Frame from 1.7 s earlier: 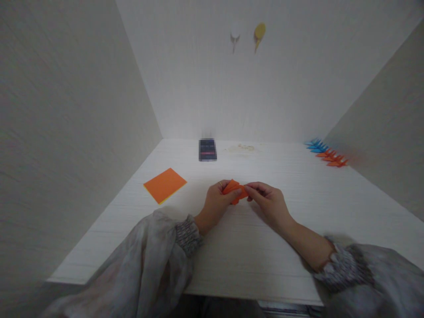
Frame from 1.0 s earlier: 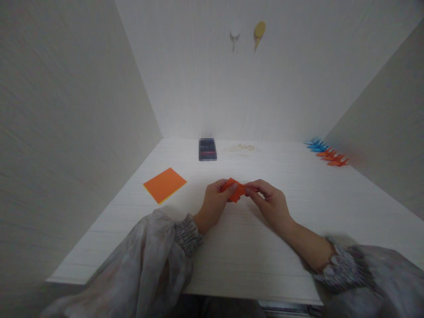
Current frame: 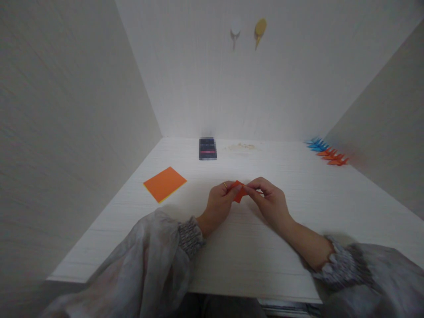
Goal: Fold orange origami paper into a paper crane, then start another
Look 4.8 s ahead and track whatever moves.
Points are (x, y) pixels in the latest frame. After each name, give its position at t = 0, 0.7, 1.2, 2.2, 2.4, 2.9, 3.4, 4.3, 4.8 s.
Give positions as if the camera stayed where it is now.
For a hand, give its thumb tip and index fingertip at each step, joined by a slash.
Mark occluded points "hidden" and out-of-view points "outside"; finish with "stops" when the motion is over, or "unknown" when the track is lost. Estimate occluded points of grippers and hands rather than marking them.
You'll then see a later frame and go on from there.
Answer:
right hand: (247, 187)/(246, 192) (246, 186)/(245, 189) (247, 185)/(247, 187) (251, 184)/(249, 182) (252, 185)/(249, 182) (252, 185)/(250, 182) (256, 182)/(252, 181) (255, 181)/(253, 185) (252, 183)/(251, 187)

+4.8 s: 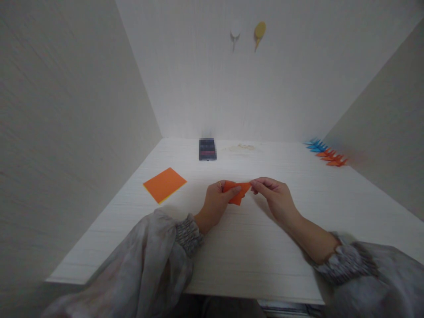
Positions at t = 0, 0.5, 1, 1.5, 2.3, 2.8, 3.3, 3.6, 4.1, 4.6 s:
partly folded orange origami paper: (238, 192) (239, 193) (238, 193) (239, 196) (239, 196) (239, 195) (239, 195) (238, 200) (240, 201) (240, 194)
left hand: (242, 187)/(241, 188) (241, 187)/(241, 190) (241, 187)/(242, 191) (246, 192)/(240, 192) (243, 188)/(240, 193) (240, 183)/(242, 190) (244, 189)/(242, 192) (244, 196)/(237, 187) (240, 202)/(242, 199) (248, 219)/(241, 194)
right hand: (252, 183)/(251, 187) (258, 178)/(257, 186) (251, 185)/(250, 187) (249, 187)/(249, 192) (251, 184)/(255, 193) (252, 183)/(253, 190) (253, 181)/(258, 194) (246, 190)/(249, 198) (247, 195)/(242, 197) (250, 205)/(237, 191)

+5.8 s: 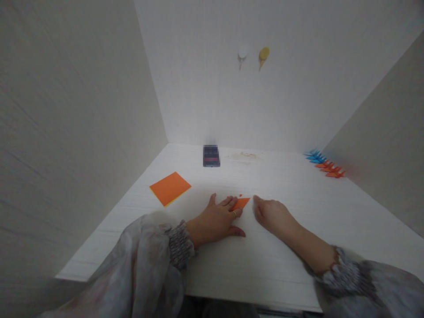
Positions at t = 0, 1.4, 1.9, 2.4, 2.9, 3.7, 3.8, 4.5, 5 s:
left hand: (247, 237)/(243, 211) (246, 238)/(244, 209) (241, 227)/(240, 211) (233, 212)/(234, 212) (238, 238)/(240, 201) (235, 241)/(236, 207) stops
right hand: (256, 206)/(252, 196) (247, 215)/(237, 208) (251, 211)/(244, 209) (252, 210)/(244, 208) (246, 211)/(239, 209) (237, 223)/(230, 203) (235, 221)/(229, 203) (240, 205)/(235, 198) (251, 209)/(242, 200)

